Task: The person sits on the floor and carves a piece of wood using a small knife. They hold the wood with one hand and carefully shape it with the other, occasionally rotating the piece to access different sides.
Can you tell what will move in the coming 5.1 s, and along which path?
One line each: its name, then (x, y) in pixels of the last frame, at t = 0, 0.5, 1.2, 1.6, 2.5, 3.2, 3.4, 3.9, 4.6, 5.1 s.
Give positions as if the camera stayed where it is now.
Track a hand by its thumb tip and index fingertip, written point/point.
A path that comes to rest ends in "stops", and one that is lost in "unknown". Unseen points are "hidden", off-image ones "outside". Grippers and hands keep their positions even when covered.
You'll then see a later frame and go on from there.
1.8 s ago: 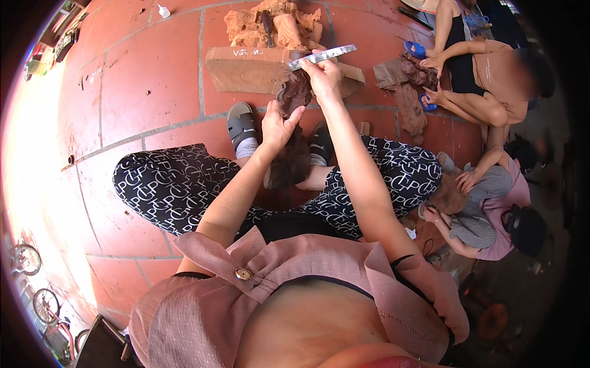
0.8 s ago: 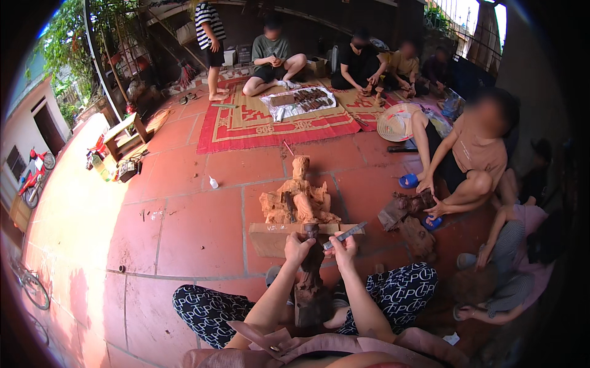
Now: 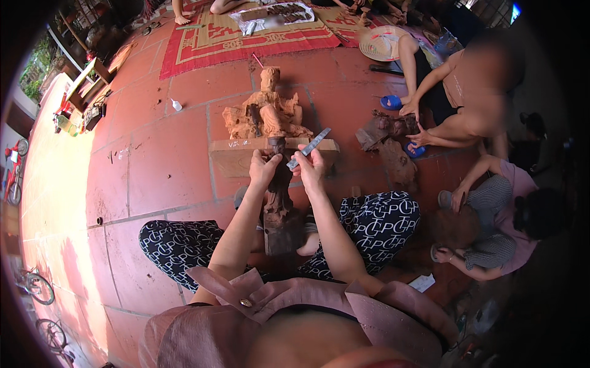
flat metal carving knife: (309, 148) (320, 151) (309, 148) (306, 146) (314, 138) (302, 140) stops
left hand: (279, 155)/(267, 156) (287, 187)/(273, 176) (290, 188)/(275, 178) stops
right hand: (297, 153)/(299, 147) (307, 150)/(309, 150) (293, 151)/(293, 153) (293, 150)/(293, 152) (297, 145)/(298, 145) (288, 151)/(290, 152) stops

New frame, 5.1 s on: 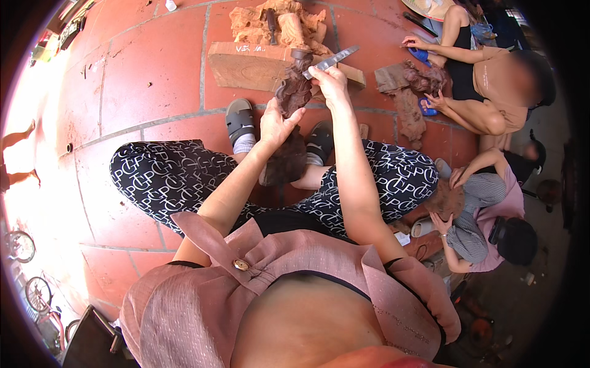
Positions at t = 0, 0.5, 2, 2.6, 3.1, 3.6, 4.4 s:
flat metal carving knife: (331, 61) (328, 61) (339, 72) (320, 62) (317, 59) (317, 66) (321, 65)
left hand: (303, 111)/(285, 98) (302, 111)/(283, 99) (286, 73)/(281, 80) (331, 60)/(324, 53) (331, 63)/(332, 54) (330, 67)/(330, 61) (332, 69)/(334, 61)
right hand: (310, 66)/(310, 71) (307, 67)/(308, 72) (314, 73)/(315, 75) (300, 64)/(306, 69) (294, 67)/(302, 68) (298, 71)/(301, 75) (299, 71)/(304, 71)

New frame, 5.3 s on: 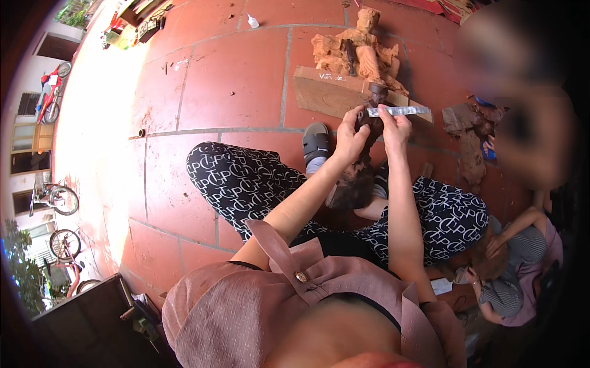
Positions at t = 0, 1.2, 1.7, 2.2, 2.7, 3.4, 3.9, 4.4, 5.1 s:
flat metal carving knife: (397, 111) (408, 116) (394, 96) (381, 88) (383, 96) (390, 100) (412, 119) (404, 103) (394, 89)
left hand: (366, 127)/(362, 107) (374, 150)/(357, 128) stops
right hand: (381, 108)/(381, 106) (384, 110)/(386, 107) (374, 105)/(378, 107) (369, 103)/(378, 108) (369, 103)/(376, 106) (372, 108)/(377, 111) (389, 113)/(389, 112) (379, 109)/(382, 110) (373, 105)/(379, 107)

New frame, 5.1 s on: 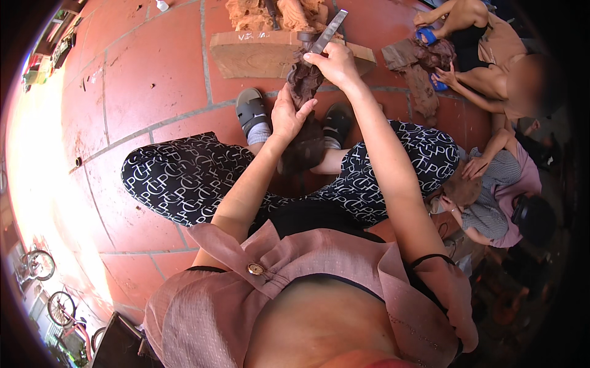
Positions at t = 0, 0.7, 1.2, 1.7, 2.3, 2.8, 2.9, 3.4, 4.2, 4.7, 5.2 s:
flat metal carving knife: (326, 35) (347, 43) (365, 81) (334, 87) (345, 90) (337, 82) (348, 84) (345, 91) (335, 82) (354, 89) (343, 86)
left hand: (316, 102)/(291, 82) (317, 102)/(291, 82) (295, 79)/(292, 78) (302, 106)/(290, 89) stops
right hand: (305, 56)/(312, 56) (318, 54)/(323, 57) (337, 75)/(340, 78) (311, 82)/(316, 83) (317, 82)/(319, 84) (316, 78)/(319, 80) (325, 78)/(325, 80) (320, 85)/(322, 88) (311, 79)/(322, 70) (328, 79)/(327, 80) (317, 79)/(318, 81)

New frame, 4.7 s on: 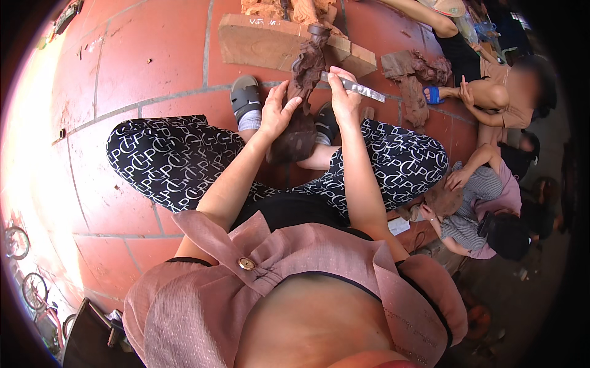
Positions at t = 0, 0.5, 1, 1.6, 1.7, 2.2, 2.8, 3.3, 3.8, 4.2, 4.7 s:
flat metal carving knife: (353, 87) (343, 84) (340, 86) (342, 85) (341, 86) (354, 81) (346, 87) (340, 86) (351, 88) (342, 84) (348, 85)

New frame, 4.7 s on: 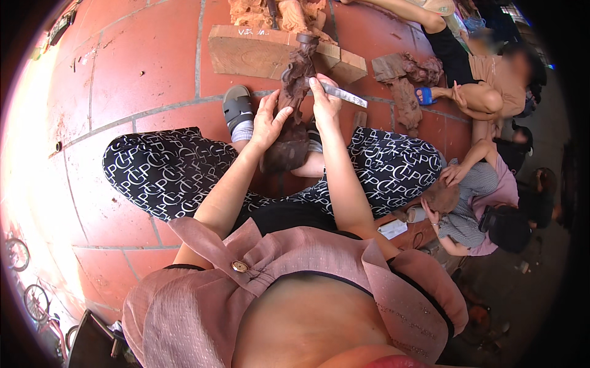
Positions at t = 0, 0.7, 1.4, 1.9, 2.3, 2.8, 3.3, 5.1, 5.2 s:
flat metal carving knife: (338, 92) (341, 90) (336, 89) (352, 98) (343, 93) (336, 76) (339, 74) (358, 82) (354, 85)
right hand: (315, 79)/(314, 80) (317, 79)/(316, 77) (313, 80)/(316, 76) (330, 83)/(331, 86) (321, 80)/(323, 80) (312, 73)/(313, 72) (312, 70)/(312, 67) (357, 70)/(351, 71) (354, 71)/(349, 72)

